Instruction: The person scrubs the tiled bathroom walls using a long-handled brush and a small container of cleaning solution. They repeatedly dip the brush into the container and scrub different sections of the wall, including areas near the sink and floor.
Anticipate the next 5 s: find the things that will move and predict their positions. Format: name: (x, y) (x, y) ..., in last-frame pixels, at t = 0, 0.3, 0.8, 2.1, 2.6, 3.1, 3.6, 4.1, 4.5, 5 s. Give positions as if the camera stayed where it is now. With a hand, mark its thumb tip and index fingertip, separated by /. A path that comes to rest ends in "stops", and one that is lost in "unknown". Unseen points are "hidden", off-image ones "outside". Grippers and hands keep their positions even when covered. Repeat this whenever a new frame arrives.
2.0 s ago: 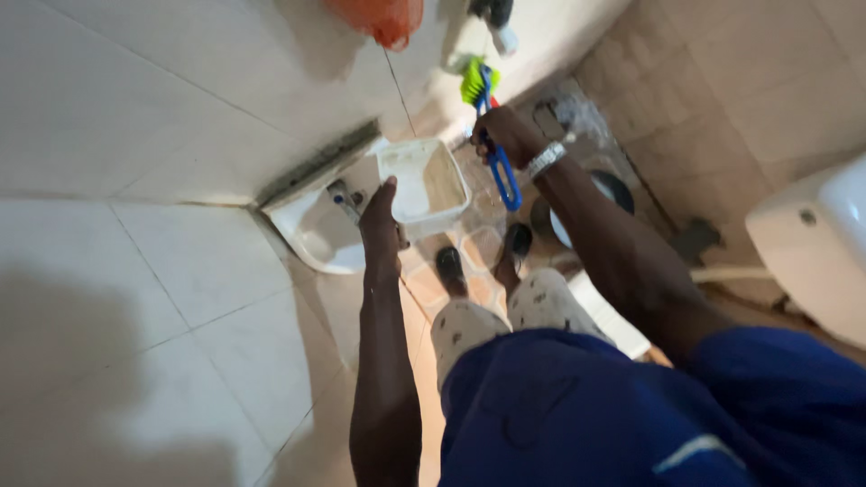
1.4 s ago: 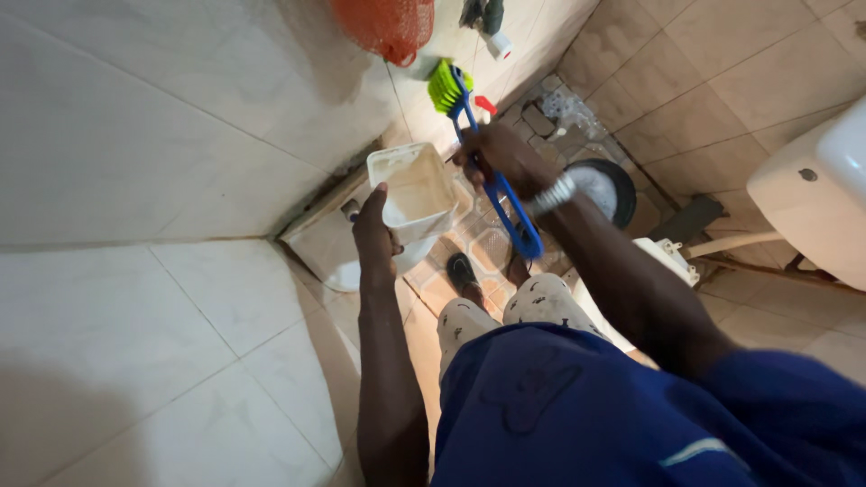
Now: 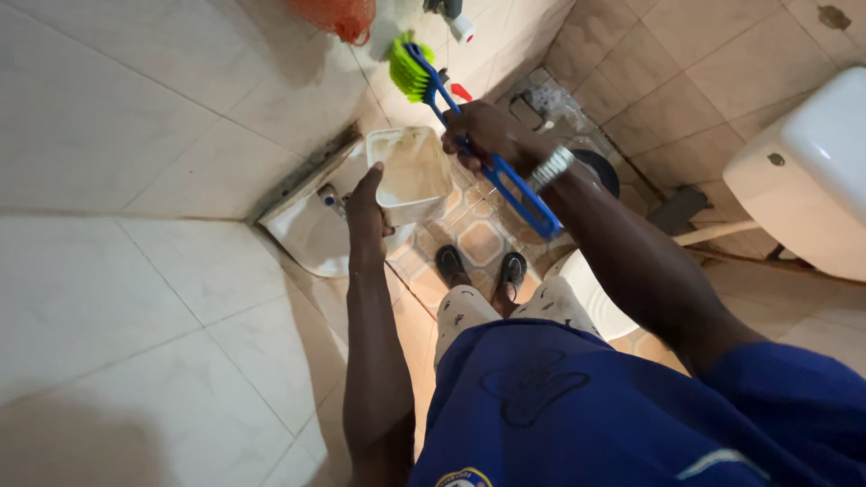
blue long-handled brush with green bristles: (465, 135) (455, 130) (459, 126) (468, 121) (474, 120) (525, 136) (597, 197) (620, 223) stops
small white plastic container: (409, 173) (404, 178) (406, 178) (416, 158) (421, 162) (446, 162) (533, 183) (560, 185) (575, 185) (559, 207)
left hand: (377, 167)/(389, 176) (373, 173)/(381, 180) (377, 172)/(388, 187) (389, 148)/(393, 153) (396, 147)/(400, 157) (422, 145)/(428, 155) (519, 173)/(517, 169) (562, 195)/(535, 183) (570, 202)/(562, 177) (545, 210)/(542, 214)
right hand: (451, 128)/(446, 138) (441, 127)/(440, 139) (446, 117)/(444, 125) (454, 116)/(453, 126) (456, 111)/(453, 122) (514, 146)/(520, 156) (584, 203)/(590, 200) (610, 225)/(615, 222) (613, 222)/(618, 218) (614, 228)/(620, 225)

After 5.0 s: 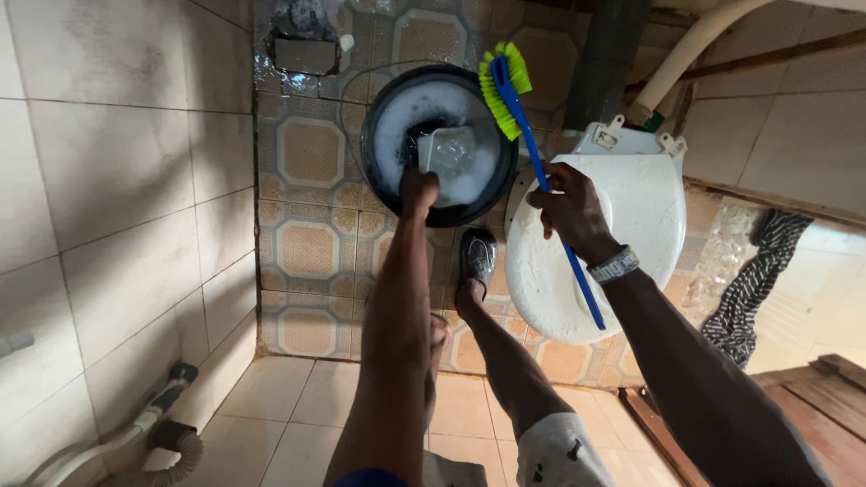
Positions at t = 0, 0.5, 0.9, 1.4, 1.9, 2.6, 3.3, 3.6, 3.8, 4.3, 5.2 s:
blue long-handled brush with green bristles: (541, 176) (520, 158) (392, 212) (306, 227) (232, 51) (284, 32) (259, 183) (256, 163) (258, 165) (270, 176) (223, 192)
small white plastic container: (448, 156) (433, 172) (321, 250) (254, 250) (141, 119) (203, 217) (199, 258) (201, 265) (202, 267) (205, 271) (186, 315)
left hand: (432, 178)/(434, 182) (419, 216)/(423, 194) (321, 301)/(315, 278) (264, 288)/(261, 287) (157, 173)/(166, 151) (195, 253)/(201, 236) (192, 298)/(189, 276) (196, 306)/(195, 286) (198, 308)/(198, 290) (205, 306)/(208, 295) (185, 353)/(191, 334)
right hand: (530, 197)/(538, 173) (512, 187)/(509, 159) (383, 228)/(392, 237) (297, 210)/(311, 239) (203, 21)/(226, 55) (280, 84)/(290, 85) (232, 164)/(236, 176) (224, 149)/(235, 160) (234, 151)/(242, 163) (252, 165)/(259, 173) (189, 176)/(203, 189)

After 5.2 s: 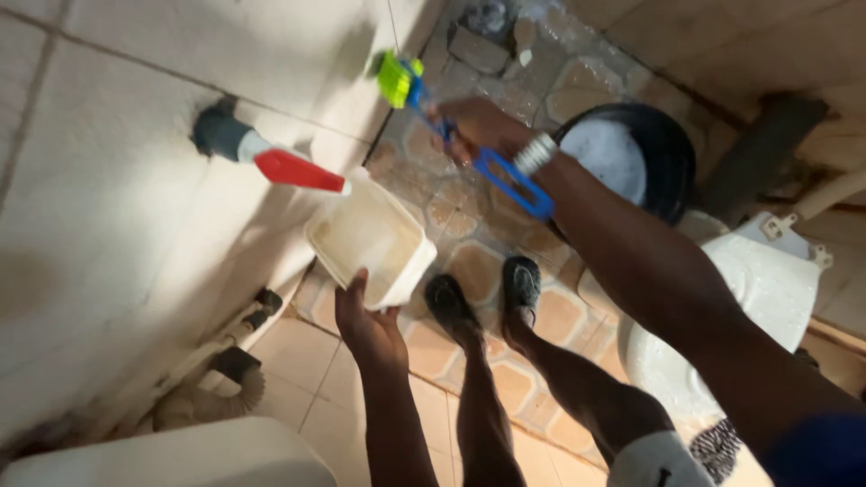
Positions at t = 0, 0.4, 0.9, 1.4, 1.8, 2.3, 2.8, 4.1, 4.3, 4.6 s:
blue long-handled brush with green bristles: (453, 135) (461, 78) (445, 148) (408, 228) (455, 152) (409, 229) (430, 220) (423, 179) (364, 290) (419, 252)
small white plastic container: (369, 239) (374, 246) (363, 284) (360, 288) (362, 318) (369, 336) (336, 310) (394, 327) (415, 335) (413, 356)
left hand: (361, 278)/(356, 262) (367, 287)/(359, 264) (356, 324)/(344, 298) (356, 326)/(349, 309) (358, 358)/(352, 336) (365, 368)/(361, 360) (311, 347)/(342, 322) (382, 362)/(392, 351) (401, 358)/(412, 357) (399, 387)/(406, 381)
right hand: (435, 106)/(432, 124) (438, 71)/(436, 91) (424, 132)/(426, 141) (395, 214)/(390, 219) (434, 132)/(433, 144) (397, 230)/(389, 222) (404, 206)/(406, 213) (405, 166)/(401, 171) (332, 277)/(338, 288) (394, 237)/(387, 251)

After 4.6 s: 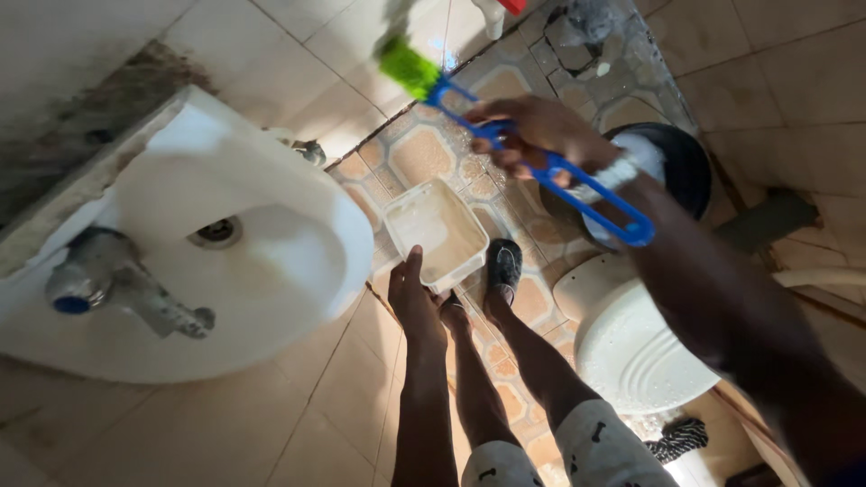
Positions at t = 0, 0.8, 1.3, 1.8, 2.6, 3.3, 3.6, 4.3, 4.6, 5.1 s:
blue long-handled brush with green bristles: (498, 133) (456, 157) (421, 142) (388, 136) (471, 82) (388, 57) hidden hidden hidden (288, 66)
small white plastic container: (436, 234) (444, 249) (459, 254) (476, 361) hidden outside hidden outside outside outside
left hand: (415, 251)/(418, 254) (422, 271)/(426, 264) (432, 283)/(436, 279) (440, 411)/(442, 376) unknown
right hand: (488, 107)/(469, 123) (419, 129)/(400, 163) (368, 123)/(368, 145) (344, 115)/(338, 133) (372, 47)/(354, 96) outside/(264, 55) unknown

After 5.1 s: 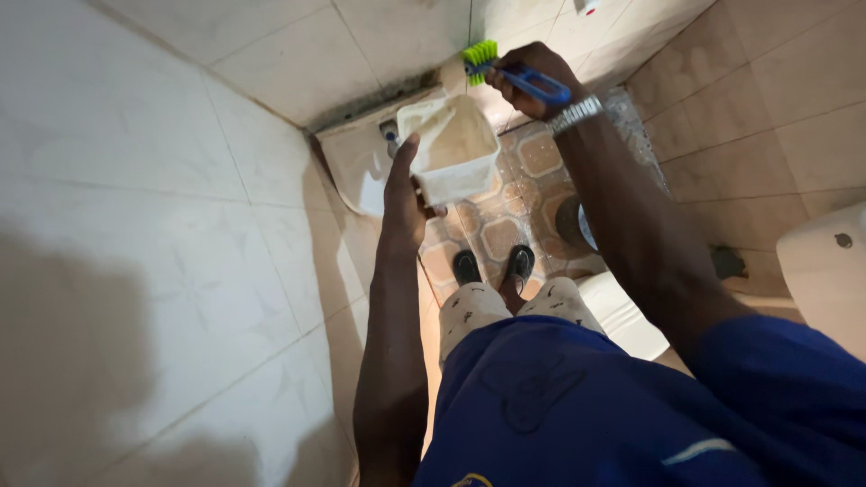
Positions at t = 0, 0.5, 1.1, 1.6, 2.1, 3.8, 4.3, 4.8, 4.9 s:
blue long-handled brush with green bristles: (510, 74) (539, 49) (517, 119) (512, 148) (513, 159) (519, 145) (499, 141) (456, 165) (462, 156)
small white plastic container: (448, 146) (437, 155) (470, 180) (498, 212) (484, 204) (464, 187) (463, 181) (448, 181) (449, 182)
left hand: (410, 143)/(421, 149) (400, 145)/(427, 157) (437, 172)/(451, 181) (472, 208)/(487, 212) (464, 209)/(469, 206) (449, 188)/(453, 186) (450, 181)/(452, 175) (434, 179)/(441, 173) (435, 180)/(443, 174)
right hand: (504, 55)/(489, 66) (532, 27)/(519, 43) (515, 105)/(504, 113) (511, 138)/(504, 144) (512, 153)/(508, 156) (515, 138)/(513, 141) (482, 150)/(484, 153) (457, 162)/(456, 161) (459, 152)/(459, 152)

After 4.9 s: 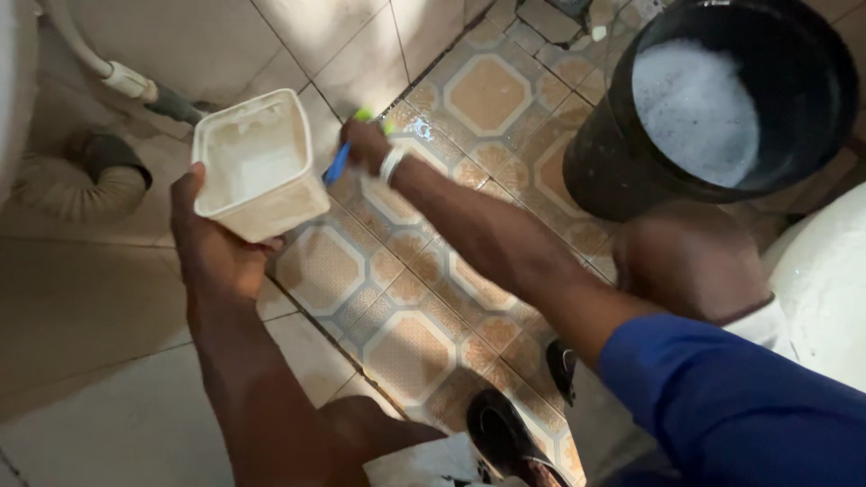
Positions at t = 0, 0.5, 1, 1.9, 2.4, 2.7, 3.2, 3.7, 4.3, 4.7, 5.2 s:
blue long-handled brush with green bristles: (349, 149) (416, 93) (355, 147) (344, 210) (378, 183) (509, 147) outside outside outside outside outside
small white plastic container: (258, 164) (276, 168) (215, 220) (284, 338) (321, 342) (448, 314) (746, 67) (696, 64) (629, 164) (679, 151) (598, 112)
left hand: (188, 167)/(239, 152) (213, 165)/(252, 160) (143, 236)/(178, 220) (238, 396)/(268, 356) (276, 405)/(301, 356) (413, 357)/(404, 326) (776, 63)/(670, 66) (715, 102)/(666, 59) (611, 163)/(601, 169) (633, 179)/(634, 173) (574, 183)/(564, 145)
right hand: (340, 144)/(339, 145) (403, 96)/(412, 82) (346, 173)/(358, 133) (343, 222)/(329, 176) (385, 200)/(369, 169) (508, 184)/(494, 137) outside outside outside outside outside

